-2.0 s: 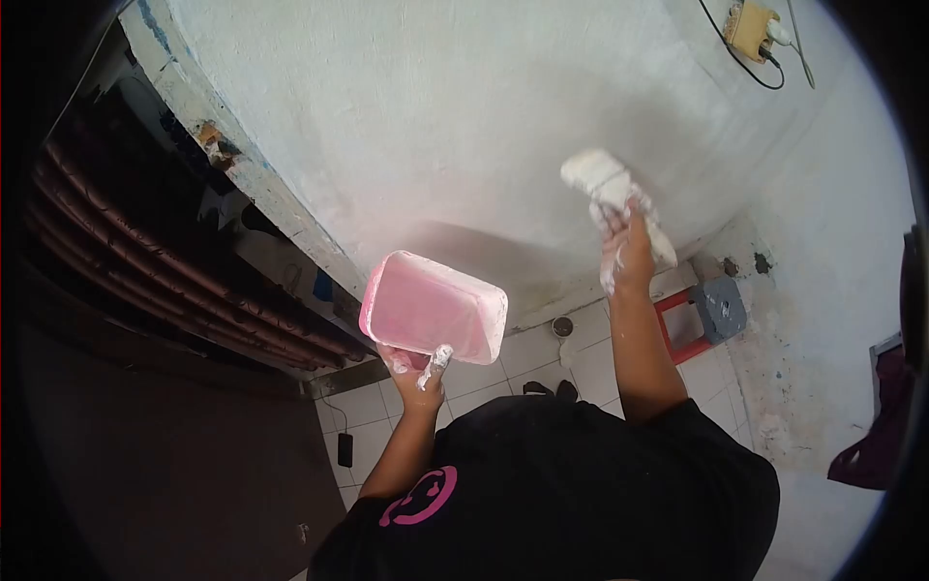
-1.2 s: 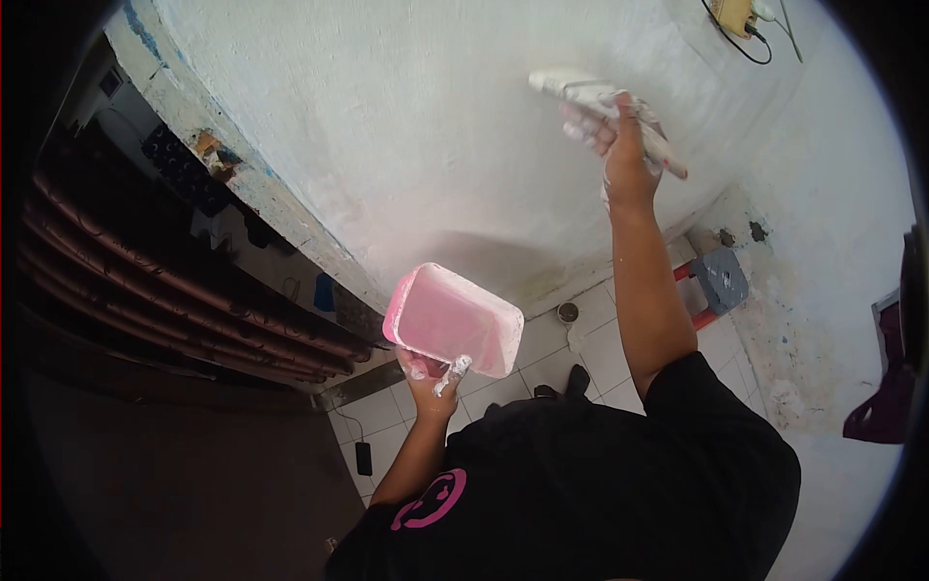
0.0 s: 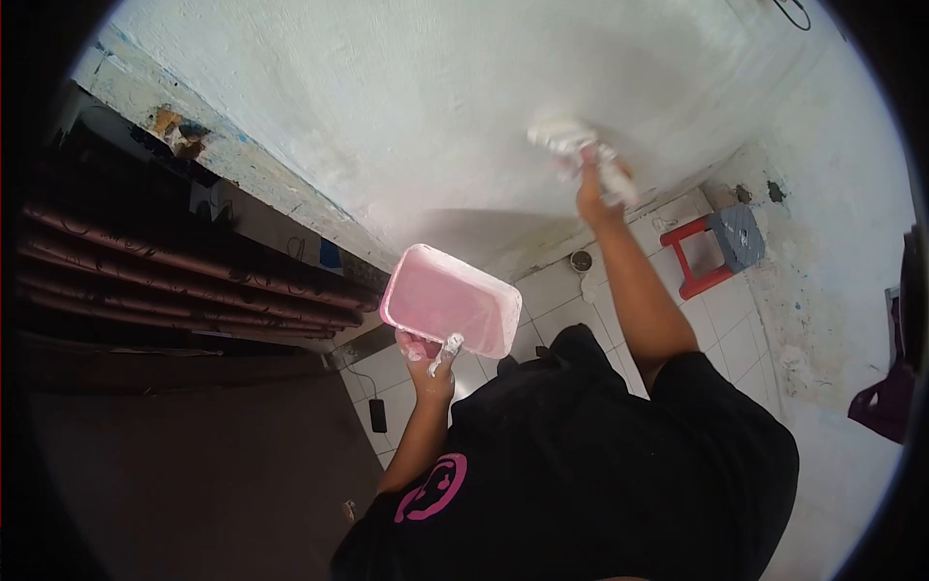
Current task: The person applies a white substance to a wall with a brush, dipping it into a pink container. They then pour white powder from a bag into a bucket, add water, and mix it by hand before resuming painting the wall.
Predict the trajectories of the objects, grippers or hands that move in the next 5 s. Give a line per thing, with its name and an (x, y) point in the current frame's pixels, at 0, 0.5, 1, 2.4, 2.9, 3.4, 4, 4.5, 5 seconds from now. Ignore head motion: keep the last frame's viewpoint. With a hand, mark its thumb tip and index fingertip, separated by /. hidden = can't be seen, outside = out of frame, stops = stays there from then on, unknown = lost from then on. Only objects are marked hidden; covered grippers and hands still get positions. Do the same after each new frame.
pink plastic container: (451, 301) (448, 312) (447, 322) (468, 303) (452, 322) (452, 311) (453, 286) (451, 286) (471, 278)
wide white paintbrush: (584, 151) (529, 222) (511, 236) (541, 140) (543, 214) (533, 205) (541, 183) (542, 118) (602, 96)
left hand: (457, 339)/(418, 312) (450, 345)/(414, 322) (449, 355)/(413, 333) (466, 331)/(435, 314) (450, 349)/(422, 336) (448, 339)/(421, 322) (455, 320)/(422, 299) (448, 318)/(423, 300) (460, 308)/(438, 283)
right hand: (581, 149)/(571, 147) (521, 230)/(525, 231) (501, 245)/(503, 243) (533, 139)/(521, 133) (533, 217)/(535, 206) (532, 203)/(529, 208) (539, 184)/(537, 190) (550, 134)/(545, 141) (617, 111)/(607, 110)

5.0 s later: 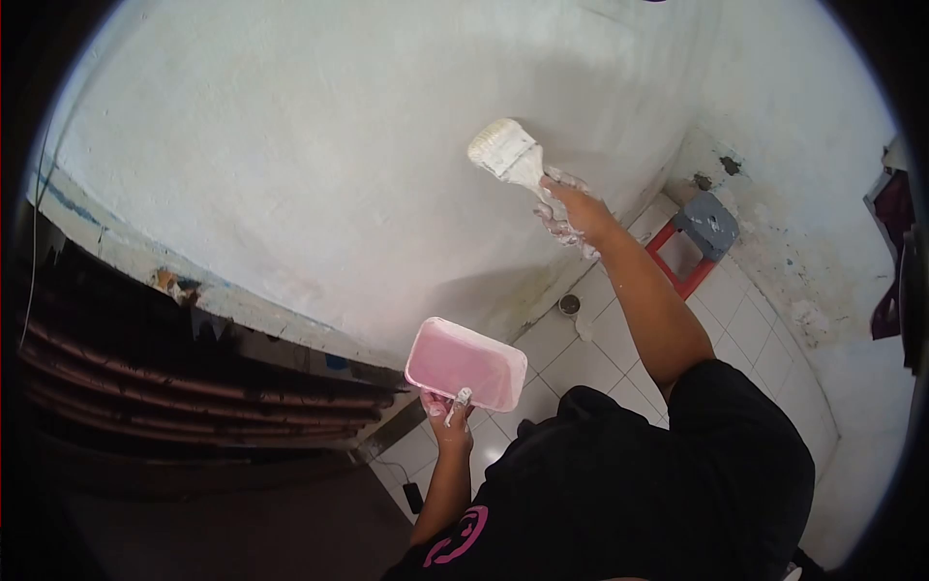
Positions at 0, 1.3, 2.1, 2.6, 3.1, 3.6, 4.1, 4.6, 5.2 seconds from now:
pink plastic container: (466, 365) (570, 230) (594, 266) (608, 301) (630, 245) (637, 201) (650, 179) (653, 174) (612, 207)
wide white paintbrush: (525, 170) (643, 51) (633, 82) (667, 44) (647, 134) (642, 148) (650, 96) (664, 75) (667, 180)
left hand: (463, 393)/(438, 376) (573, 248)/(544, 240) (597, 288)/(570, 280) (614, 324)/(583, 316) (637, 258)/(610, 260) (645, 209)/(621, 212) (661, 186)/(634, 190) (666, 184)/(637, 180) (640, 228)/(603, 219)
right hand: (541, 180)/(536, 179) (657, 70)/(655, 66) (648, 100)/(649, 95) (672, 66)/(672, 63) (658, 145)/(655, 143) (655, 164)/(655, 161) (665, 117)/(663, 112) (679, 95)/(669, 87) (685, 184)/(668, 185)

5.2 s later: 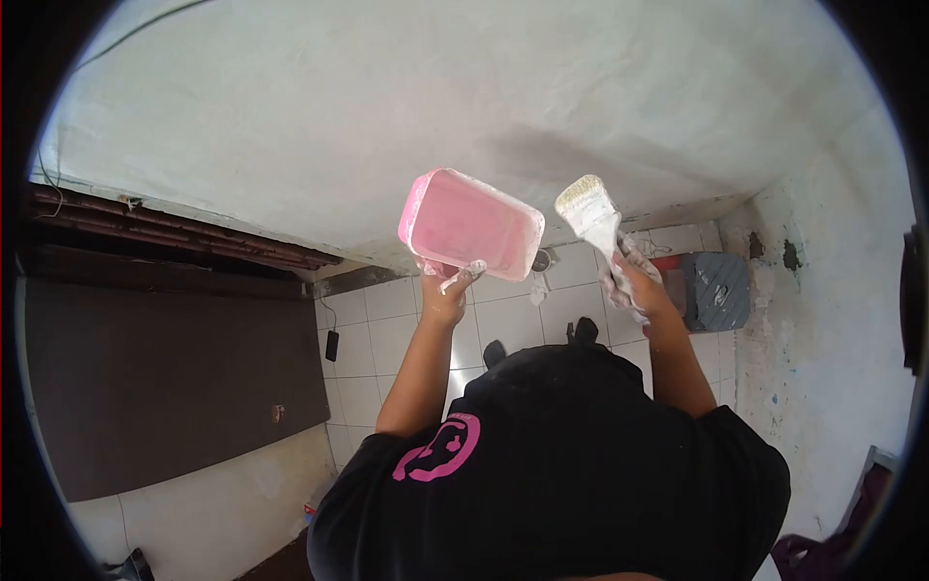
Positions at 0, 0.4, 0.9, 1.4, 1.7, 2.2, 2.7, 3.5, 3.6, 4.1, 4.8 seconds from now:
pink plastic container: (470, 224) (383, 255) (342, 242) (304, 229) (276, 237) (256, 254) (272, 253) (257, 251) (257, 249) (252, 245) (248, 257)
wide white paintbrush: (601, 229) (449, 279) (380, 252) (351, 240) (318, 241) (288, 248) (287, 248) (285, 256) (278, 257) (282, 210) (210, 227)
left hand: (480, 268)/(453, 231) (404, 295)/(380, 261) (369, 284)/(345, 252) (332, 257)/(307, 234) (298, 264)/(285, 243) (267, 282)/(267, 258) (287, 287)/(279, 263) (272, 280)/(260, 259) (271, 277)/(259, 256) (264, 273)/(248, 252) (260, 280)/(244, 265)
right hand: (615, 252)/(604, 234) (460, 305)/(465, 305) (403, 276)/(406, 271) (360, 245)/(362, 231) (324, 253)/(332, 233) (293, 269)/(300, 256) (289, 267)/(301, 273) (291, 276)/(295, 259) (285, 273)/(284, 250) (282, 228)/(287, 230) (211, 246)/(212, 222)

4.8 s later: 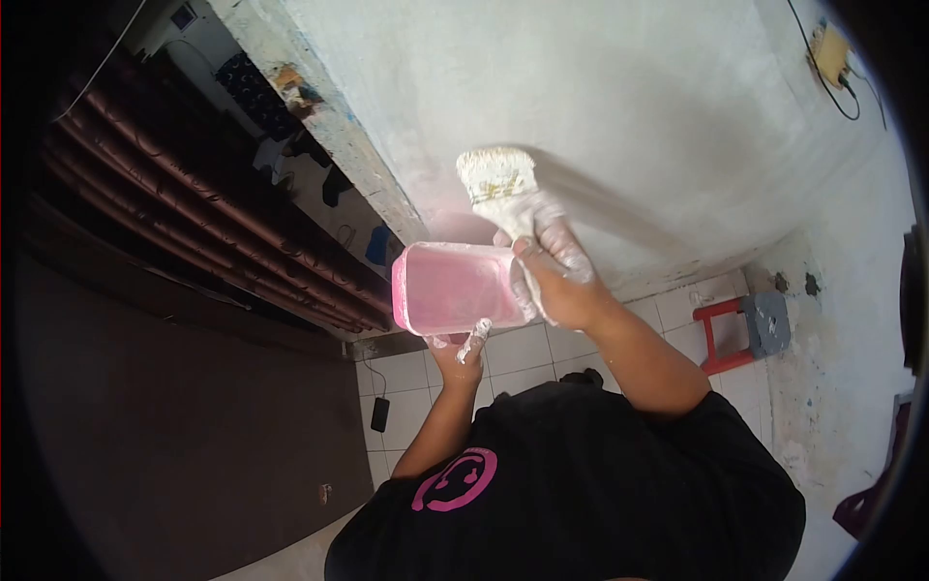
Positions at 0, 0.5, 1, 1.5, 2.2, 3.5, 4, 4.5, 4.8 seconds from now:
pink plastic container: (457, 288) (437, 295) (418, 302) (429, 293) (406, 307) (414, 287) (407, 280) (444, 276) (448, 286)
wide white paintbrush: (511, 211) (449, 165) (474, 217) (425, 147) (443, 231) (355, 60) (402, 108) (334, 53) (394, 87)
left hand: (484, 322)/(439, 299) (459, 330)/(412, 308) (451, 334)/(397, 317) (450, 329)/(400, 313) (433, 338)/(384, 323) (439, 326)/(386, 310) (433, 318)/(377, 302) (471, 319)/(412, 294) (471, 326)/(418, 302)
right hand: (516, 242)/(504, 206) (442, 214)/(434, 217) (512, 311)/(435, 235) (400, 230)/(412, 193) (421, 283)/(432, 254) (383, 41)/(338, 36) (434, 101)/(392, 102) (360, 21)/(327, 36) (409, 114)/(381, 105)

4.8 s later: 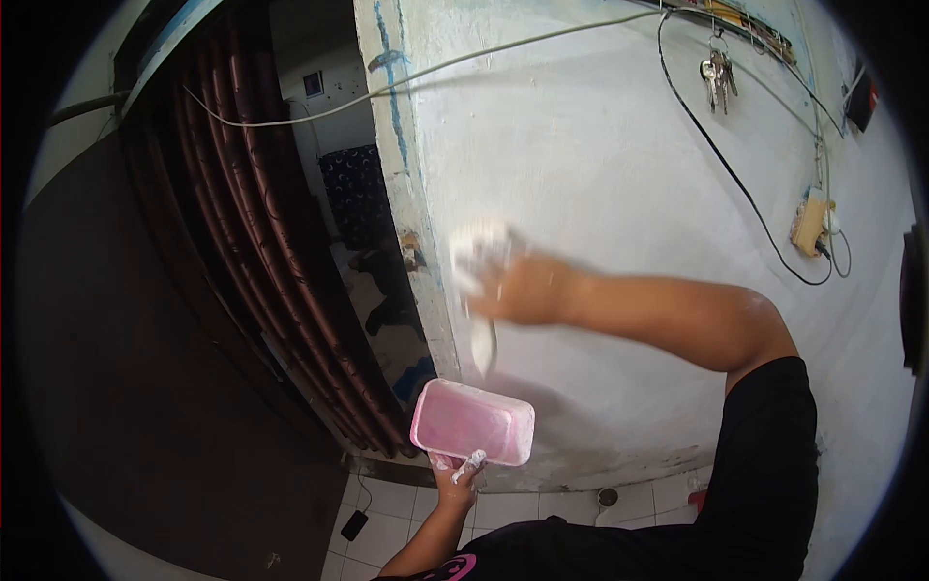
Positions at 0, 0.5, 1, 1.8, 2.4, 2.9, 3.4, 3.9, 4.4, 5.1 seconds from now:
pink plastic container: (472, 423) (484, 424) (501, 421) (506, 394) (499, 384) (503, 392) (513, 394) (563, 407) (661, 428) (713, 546)
wide white paintbrush: (480, 283) (570, 263) (586, 290) (642, 145) (586, 395) (566, 398) (568, 407) (622, 426) (702, 450) (743, 566)
left hand: (481, 455)/(446, 428) (485, 456)/(459, 433) (504, 457)/(473, 426) (508, 433)/(476, 398) (521, 425)/(501, 394) (539, 428)/(530, 411) (548, 426)/(541, 414) (588, 440)/(581, 429) (673, 463)/(663, 443) (707, 577)/(697, 545)
right hand: (485, 304)/(470, 291) (577, 277)/(555, 272) (597, 297)/(576, 300) (629, 164)/(617, 147) (566, 402)/(575, 393) (560, 407)/(568, 389) (567, 419)/(573, 405) (613, 433)/(623, 421) (695, 456)/(702, 444) (735, 572)/(750, 561)

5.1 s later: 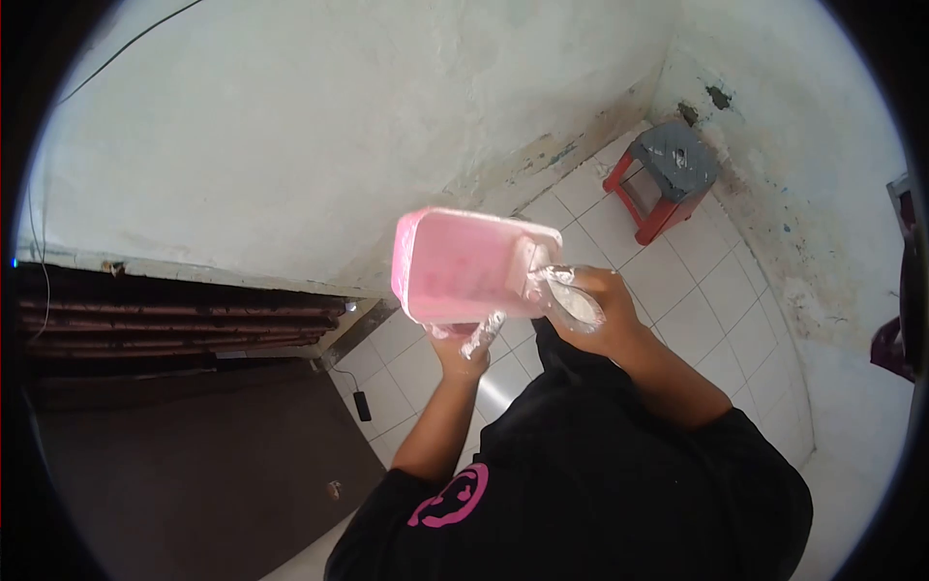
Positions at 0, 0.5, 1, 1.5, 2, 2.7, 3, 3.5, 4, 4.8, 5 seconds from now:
pink plastic container: (473, 266) (631, 324) (764, 287) (744, 268) (584, 191) (551, 116) (552, 106) (558, 112) (607, 168) (769, 274) (793, 295)
wide white paintbrush: (549, 283) (696, 340) (803, 302) (787, 273) (655, 187) (582, 88) (584, 96) (610, 69) (670, 183) (802, 307) (817, 324)
left hand: (497, 313)/(440, 276) (664, 368)/(616, 334) (780, 326)/(753, 298) (764, 308)/(731, 280) (616, 221)/(567, 204) (562, 126)/(535, 121) (562, 111)/(537, 111) (563, 121)/(539, 116) (612, 198)/(583, 178) (777, 313)/(755, 281) (794, 332)/(782, 297)
right hand: (546, 295)/(550, 274) (695, 348)/(694, 338) (801, 307)/(799, 300) (786, 283)/(782, 276) (669, 190)/(660, 189) (592, 82)/(583, 89) (593, 99)/(588, 99) (625, 75)/(615, 72) (690, 185)/(673, 182) (802, 316)/(800, 306) (814, 330)/(814, 321)

